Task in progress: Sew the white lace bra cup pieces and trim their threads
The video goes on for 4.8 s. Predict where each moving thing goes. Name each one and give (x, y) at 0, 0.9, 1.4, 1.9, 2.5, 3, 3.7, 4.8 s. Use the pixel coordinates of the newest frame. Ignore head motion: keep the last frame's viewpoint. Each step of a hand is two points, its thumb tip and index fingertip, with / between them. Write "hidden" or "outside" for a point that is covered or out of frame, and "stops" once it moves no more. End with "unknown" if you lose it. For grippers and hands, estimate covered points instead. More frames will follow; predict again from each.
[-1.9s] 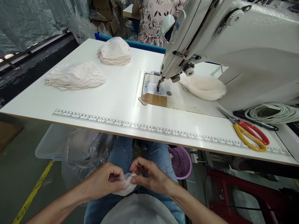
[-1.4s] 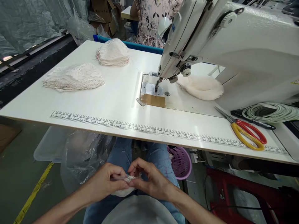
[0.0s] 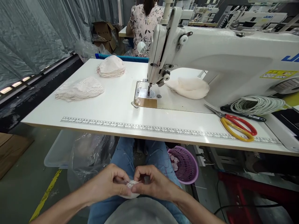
scissors with red and yellow handles: (235, 124) (235, 124) (224, 121) (219, 171) (174, 191) (171, 191) (216, 123) (219, 124)
white lace bra cup piece: (130, 189) (136, 180) (141, 178) (146, 176) (142, 179) (142, 178) (141, 177) (139, 177)
left hand: (134, 192)/(127, 197) (146, 177)/(137, 182) unknown
right hand: (130, 192)/(137, 188) (138, 179)/(144, 177) (241, 124)/(237, 121) (212, 169)/(216, 153) (172, 200)/(172, 182) (171, 194)/(171, 185) (221, 124)/(218, 118) (143, 177)/(147, 176)

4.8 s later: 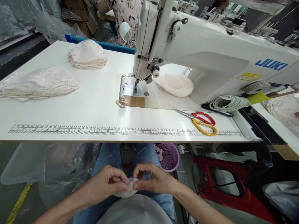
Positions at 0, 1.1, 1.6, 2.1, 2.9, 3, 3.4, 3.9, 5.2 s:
white lace bra cup piece: (127, 188) (131, 187) (120, 191) (132, 161) (142, 183) (142, 183) (140, 189) (141, 186) (142, 187)
white lace bra cup piece: hidden hidden hidden (66, 109) (61, 103) stops
left hand: (131, 186)/(129, 191) (130, 194)/(128, 193) (129, 180)/(127, 177) (81, 82)/(81, 83) (152, 178)/(141, 182) (154, 178)/(140, 183) (150, 181)/(135, 185) (150, 181)/(132, 183) (152, 181)/(138, 187)
right hand: (131, 190)/(136, 185) (134, 191)/(136, 177) (130, 186)/(136, 180) (141, 155)/(142, 144) (152, 181)/(150, 170) (152, 178)/(149, 169) (149, 162)/(151, 166) (148, 167)/(146, 171) (150, 179)/(147, 179)

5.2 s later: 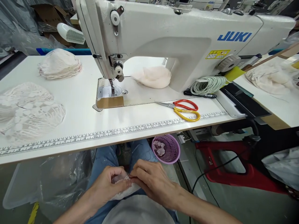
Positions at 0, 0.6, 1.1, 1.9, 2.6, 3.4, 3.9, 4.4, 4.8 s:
white lace bra cup piece: (125, 187) (127, 181) (128, 183) (124, 185) (121, 186) (123, 185) (118, 183) (116, 184) (115, 181)
left hand: (135, 179)/(123, 187) (130, 175)/(126, 184) (133, 176)/(127, 183) (127, 175)/(118, 187) (127, 180)/(120, 188) (124, 180)/(115, 186) (123, 178)/(113, 184) (123, 178)/(113, 184) (123, 175)/(114, 182)
right hand: (132, 177)/(132, 178) (171, 156)/(164, 159) (136, 186)/(131, 170) (128, 178)/(131, 180) (125, 179)/(130, 183) (128, 175)/(126, 178) (127, 180)/(127, 175) (126, 182)/(125, 182) (123, 186)/(123, 184)

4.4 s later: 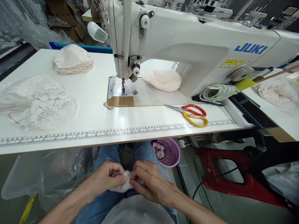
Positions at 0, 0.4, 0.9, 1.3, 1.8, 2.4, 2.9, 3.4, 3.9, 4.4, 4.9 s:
white lace bra cup piece: (124, 183) (124, 180) (128, 177) (128, 183) (124, 186) (111, 180) (113, 114) (116, 109) (115, 108) (121, 101) (118, 98)
left hand: (131, 177)/(121, 183) (132, 175)/(122, 181) (132, 173)/(122, 179) (131, 178)/(123, 185) (121, 191)/(118, 190) (117, 174)/(109, 179) (122, 100)/(115, 99) (122, 98)/(119, 98) (118, 98)/(116, 97) (120, 91)/(128, 97) (113, 88)/(127, 90)
right hand: (134, 181)/(133, 182) (132, 185)/(132, 184) (126, 199)/(128, 200) (131, 179)/(132, 180) (127, 181)/(134, 183) (115, 175)/(127, 176) (136, 99)/(135, 102) (133, 101)/(130, 103) (135, 101)/(129, 102) (131, 99)/(125, 99) (134, 97)/(125, 93)

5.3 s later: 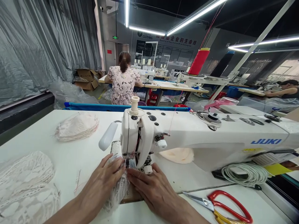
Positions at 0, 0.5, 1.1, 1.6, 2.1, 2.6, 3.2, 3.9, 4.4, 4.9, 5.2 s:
white lace bra cup piece: (118, 189) (118, 171) (121, 177) (119, 197) outside outside hidden hidden hidden hidden hidden
white lace bra cup piece: (29, 204) (29, 204) (29, 204) (29, 204) (29, 204) (29, 204) (29, 204) (29, 204) (29, 222) outside hidden
left hand: (113, 170)/(131, 169) (122, 181)/(131, 186) (114, 173)/(125, 169) (112, 177)/(115, 174) (99, 198)/(102, 198) outside unknown
right hand: (137, 184)/(127, 176) (138, 184)/(127, 178) (139, 184)/(131, 181) (133, 192)/(133, 181) (129, 200)/(128, 187) outside/(113, 211) unknown

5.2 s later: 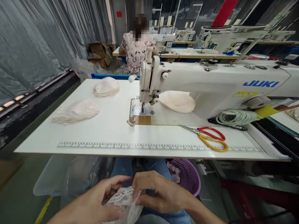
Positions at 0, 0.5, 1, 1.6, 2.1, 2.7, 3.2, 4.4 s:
white lace bra cup piece: (133, 210) (147, 210) (146, 205) (145, 201) (146, 204) (139, 199) (137, 198) (136, 200)
white lace bra cup piece: (120, 200) (125, 196) (136, 181) (139, 194) hidden hidden hidden hidden
left hand: (123, 211)/(129, 180) (126, 191)/(111, 194) (139, 178)/(135, 181) (141, 182)/(140, 196) (145, 199)/(143, 199) (138, 197)/(137, 201) (135, 198)/(132, 204) (136, 199)/(133, 202)
right hand: (134, 204)/(131, 205) (152, 213)/(153, 222) outside (143, 190)/(140, 183) (145, 192)/(142, 184) (141, 203)/(143, 193) (141, 200)/(145, 195) (140, 201)/(142, 197)

